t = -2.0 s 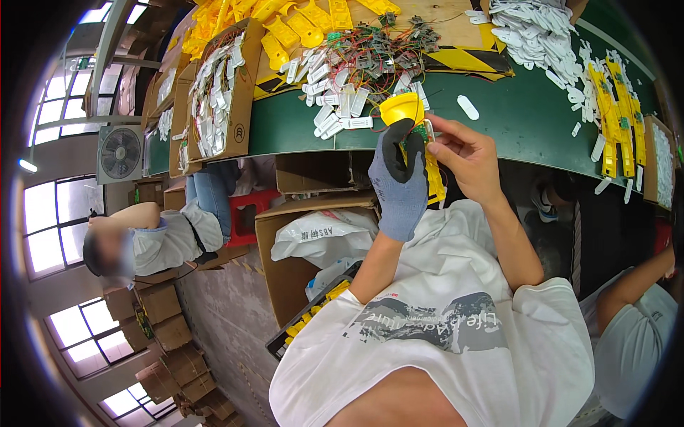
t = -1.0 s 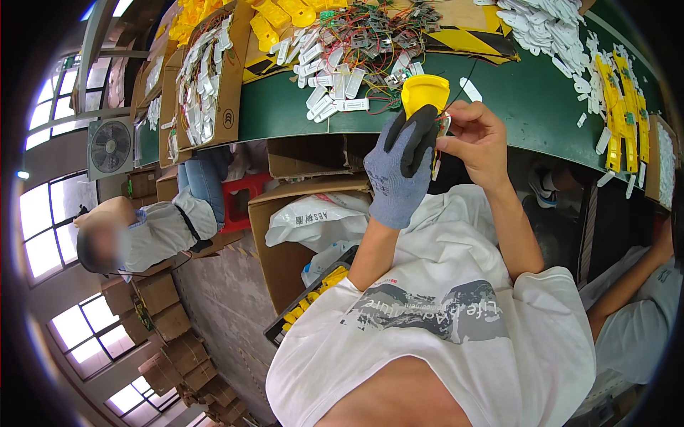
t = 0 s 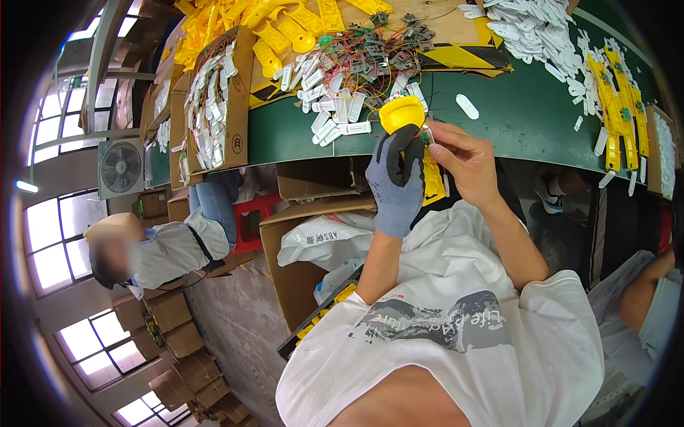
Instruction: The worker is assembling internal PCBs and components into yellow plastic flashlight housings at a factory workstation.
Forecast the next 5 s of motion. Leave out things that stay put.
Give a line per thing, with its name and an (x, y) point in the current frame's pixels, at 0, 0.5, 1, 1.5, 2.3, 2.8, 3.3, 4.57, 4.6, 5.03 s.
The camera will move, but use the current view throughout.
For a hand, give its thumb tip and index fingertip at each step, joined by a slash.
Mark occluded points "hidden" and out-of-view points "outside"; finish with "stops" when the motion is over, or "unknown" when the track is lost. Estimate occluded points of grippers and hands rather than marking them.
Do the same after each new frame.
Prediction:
yellow flashlight housing: (417, 146) (411, 146) (415, 146) (428, 135) (378, 138) (361, 137) (353, 137) (540, 89) (568, 89) (623, 102)
green circuit board with wires: (424, 137) (413, 134) (423, 133) (436, 125) (374, 117) (355, 119) (349, 123) (538, 78) (567, 78) (621, 92)
white oval plastic cover: (431, 135) (419, 131) (428, 131) (444, 128) (385, 115) (366, 116) (358, 116) hidden hidden hidden
left hand: (416, 148)/(410, 131) (403, 141)/(398, 125) (413, 142)/(408, 130) (431, 135)/(423, 107) (366, 124)/(354, 96) (347, 126)/(326, 97) (345, 132)/(321, 99) (460, 129)/(449, 92) (463, 131)/(456, 96) (488, 170)/(494, 152)
right hand: (434, 149)/(428, 124) (423, 144)/(417, 123) (432, 144)/(425, 124) (439, 155)/(443, 116) (438, 166)/(441, 147) (457, 177)/(448, 153) (476, 140)/(456, 143) (533, 135)/(544, 121) (554, 127)/(564, 117) (621, 121)/(634, 126)

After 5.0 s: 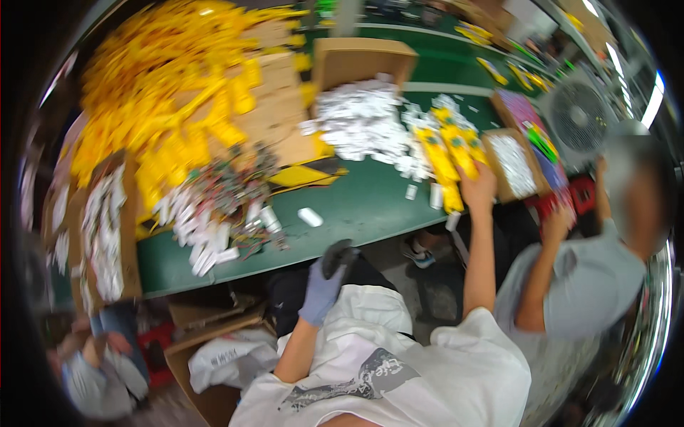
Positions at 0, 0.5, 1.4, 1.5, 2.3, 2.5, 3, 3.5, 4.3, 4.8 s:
yellow flashlight housing: (223, 130) (227, 130) (198, 219) (197, 242) (256, 228) (265, 217) (294, 215) (299, 206) (299, 217) (291, 239)
green circuit board with wires: (283, 240) (283, 240) (291, 228) (292, 222) (318, 206) (317, 213) (307, 227) (313, 226) (320, 237) (330, 229)
left hand: (345, 260)/(347, 244) (232, 122)/(202, 114) (217, 216)/(206, 197) (216, 235)/(203, 218) (292, 238)/(268, 216) (308, 242)/(273, 217) (318, 236)/(288, 224) (321, 241)/(290, 213) (333, 243)/(305, 221) (314, 251)/(308, 224)
right hand: (461, 166)/(476, 163) (367, 231)/(368, 229) (284, 234)/(291, 215) (284, 230)/(293, 212) (326, 209)/(323, 185) (329, 217)/(328, 194) (321, 234)/(322, 208) (329, 220)/(328, 205) (331, 233)/(333, 221) (341, 224)/(340, 214)

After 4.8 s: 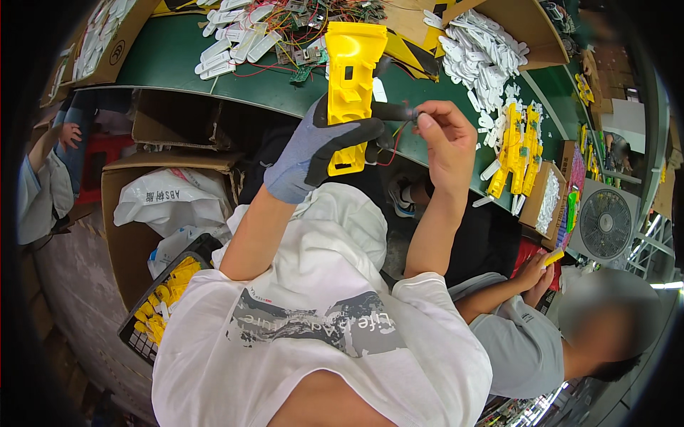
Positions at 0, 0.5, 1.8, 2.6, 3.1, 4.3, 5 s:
yellow flashlight housing: (351, 94) (383, 120) (348, 126) (349, 129) (349, 133) (355, 114) (356, 114)
green circuit board with wires: (415, 114) (435, 110) (357, 108) (361, 112) (358, 112) (359, 108) (356, 94)
left hand: (381, 125)/(384, 92) (386, 168)/(377, 99) (332, 108)/(353, 112) (345, 114)/(354, 112) (345, 114)/(352, 117) (345, 103)/(355, 93) (366, 86)/(367, 86)
right hand: (416, 119)/(420, 110) (450, 100)/(441, 92) (369, 98)/(373, 94) (383, 100)/(386, 90) (374, 117)/(367, 128) (449, 99)/(452, 98) (479, 94)/(477, 95)

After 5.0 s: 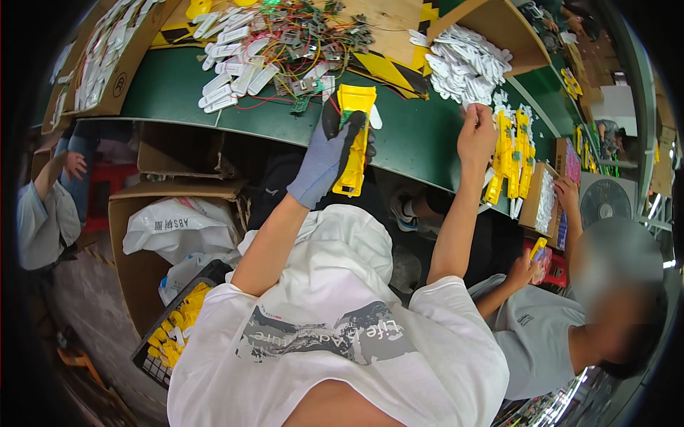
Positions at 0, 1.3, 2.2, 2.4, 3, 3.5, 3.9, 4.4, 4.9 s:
yellow flashlight housing: (353, 139) (357, 138) (361, 136) (361, 137) (360, 142) (351, 132) (361, 132) (369, 112) (348, 121)
green circuit board with wires: (352, 120) (358, 121) (364, 124) (365, 126) (365, 132) (355, 121) (365, 120) (360, 114) (355, 108)
white oval plastic cover: (467, 106) (374, 122) (376, 125) (375, 128) (373, 135) (367, 121) (373, 122) (368, 115) (363, 107)
left hand: (360, 112)/(361, 111) (360, 126)/(356, 113) (368, 132)/(358, 116) (365, 135)/(359, 119) (365, 139)/(362, 124) (354, 137)/(353, 121) (365, 130)/(362, 114) (374, 124)/(366, 104) (349, 112)/(349, 101)
right hand: (466, 105)/(465, 107) (369, 138)/(373, 110) (372, 138)/(376, 115) (372, 139)/(375, 117) (372, 148)/(373, 127) (367, 137)/(366, 118) (376, 136)/(376, 122) (383, 128)/(384, 112) (370, 120)/(371, 105)

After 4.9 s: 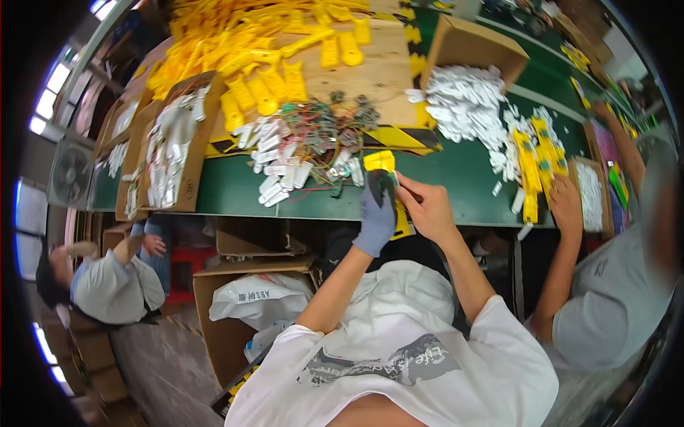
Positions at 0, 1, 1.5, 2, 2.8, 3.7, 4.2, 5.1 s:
yellow flashlight housing: (388, 192) (392, 195) (377, 189) (366, 198) (357, 194) (349, 200) (331, 190) (310, 186)
green circuit board with wires: (390, 180) (395, 184) (379, 180) (364, 185) (349, 179) (339, 189) (303, 171) (280, 170)
white oval plastic cover: (397, 178) (403, 182) (391, 178) (382, 184) (371, 175) (365, 181) (339, 166) (312, 163)
left hand: (387, 185)/(385, 175) (397, 187)/(391, 177) (380, 180)/(363, 166) (367, 193)/(349, 164) (354, 193)/(331, 159) (346, 209)/(326, 169) (308, 194)/(321, 161) (282, 193)/(297, 157)
right hand: (404, 188)/(402, 175) (410, 195)/(406, 179) (404, 203)/(407, 172) (409, 209)/(398, 206) (418, 234)/(419, 222) (416, 237)/(425, 211) (397, 254)/(411, 204) (386, 255)/(388, 244)

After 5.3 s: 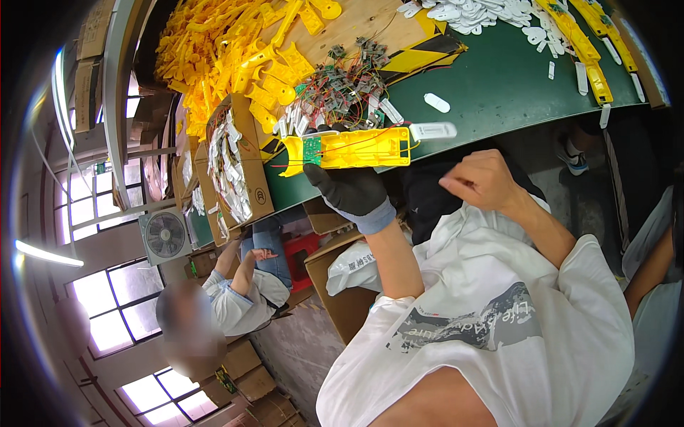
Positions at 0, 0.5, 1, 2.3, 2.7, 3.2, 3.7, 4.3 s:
yellow flashlight housing: (346, 151) (352, 150) (431, 125) (591, 38) (587, 30) stops
green circuit board with wires: (312, 151) (322, 151) (428, 119) (586, 22) stops
white oval plastic cover: (321, 135) (329, 135) (434, 105) hidden hidden hidden hidden hidden
left hand: (304, 174)/(306, 136) (317, 169)/(312, 140) (423, 138)/(412, 115) (474, 139)/(471, 119) (475, 139)/(471, 120) stops
right hand: (445, 182)/(459, 182) (450, 183)/(473, 189) (452, 177)/(454, 136) (603, 62)/(610, 47) (622, 53)/(626, 50) (501, 18)/outside (497, 26)/(504, 2) (498, 29)/(504, 5)

